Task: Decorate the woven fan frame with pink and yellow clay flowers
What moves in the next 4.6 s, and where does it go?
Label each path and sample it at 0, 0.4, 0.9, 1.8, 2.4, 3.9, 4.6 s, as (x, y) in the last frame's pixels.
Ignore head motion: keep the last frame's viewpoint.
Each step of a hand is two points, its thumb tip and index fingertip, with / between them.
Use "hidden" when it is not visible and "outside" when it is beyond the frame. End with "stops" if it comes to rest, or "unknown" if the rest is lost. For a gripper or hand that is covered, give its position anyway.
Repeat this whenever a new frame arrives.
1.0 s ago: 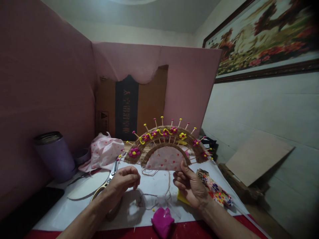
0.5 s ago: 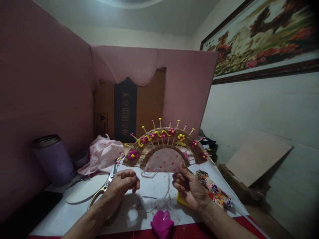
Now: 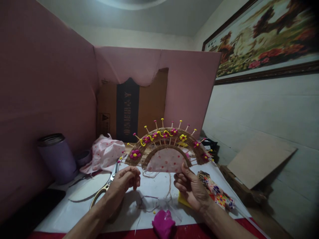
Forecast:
woven fan with pink and yellow clay flowers: (166, 147) (166, 147) (166, 147) (165, 148) (166, 149) (147, 149) (148, 149)
left hand: (138, 174)/(138, 176) (141, 175)/(139, 183) (140, 181)/(141, 181) (126, 136)/(127, 136) (137, 137)/(135, 140) (142, 166)/(142, 163) (143, 166)/(144, 165)
right hand: (181, 167)/(186, 173) (181, 166)/(187, 173) (181, 167)/(187, 173) (181, 167)/(187, 176) (180, 167)/(186, 175) (173, 171)/(169, 172) (174, 169)/(173, 171)

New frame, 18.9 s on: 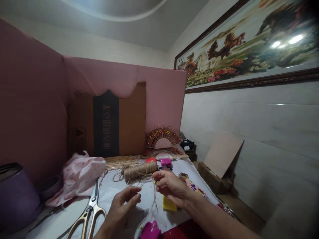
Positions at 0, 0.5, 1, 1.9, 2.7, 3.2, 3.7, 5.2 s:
left hand: (140, 193)/(141, 190) (142, 198)/(143, 195) (143, 198)/(144, 196) (145, 201)/(146, 201) (143, 195)/(140, 210) (136, 188)/(136, 205) (135, 191)/(137, 201) unknown
right hand: (153, 180)/(153, 177) (170, 163)/(170, 167) (177, 159)/(178, 163) (168, 168)/(170, 171) (166, 172)/(166, 173) (164, 176)/(163, 177) (164, 177)/(163, 177) unknown

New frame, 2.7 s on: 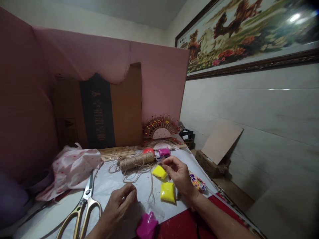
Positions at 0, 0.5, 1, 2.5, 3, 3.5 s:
woven fan with pink and yellow clay flowers: (161, 128) (161, 128) (161, 128) hidden hidden (173, 121)
left hand: (137, 189)/(134, 205) (130, 183)/(131, 199) (129, 186)/(132, 196) unknown

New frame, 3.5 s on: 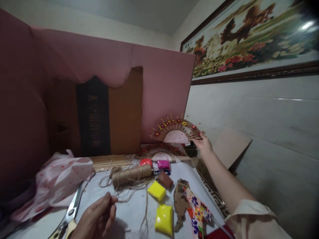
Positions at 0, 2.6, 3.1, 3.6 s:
woven fan with pink and yellow clay flowers: (175, 130) (133, 193) (134, 190) (130, 190)
left hand: (115, 197)/(116, 199) (95, 190)/(96, 185) unknown
right hand: (201, 131)/(198, 129) (185, 163)/(184, 169) (167, 167)/(166, 174) (165, 179)/(163, 175)

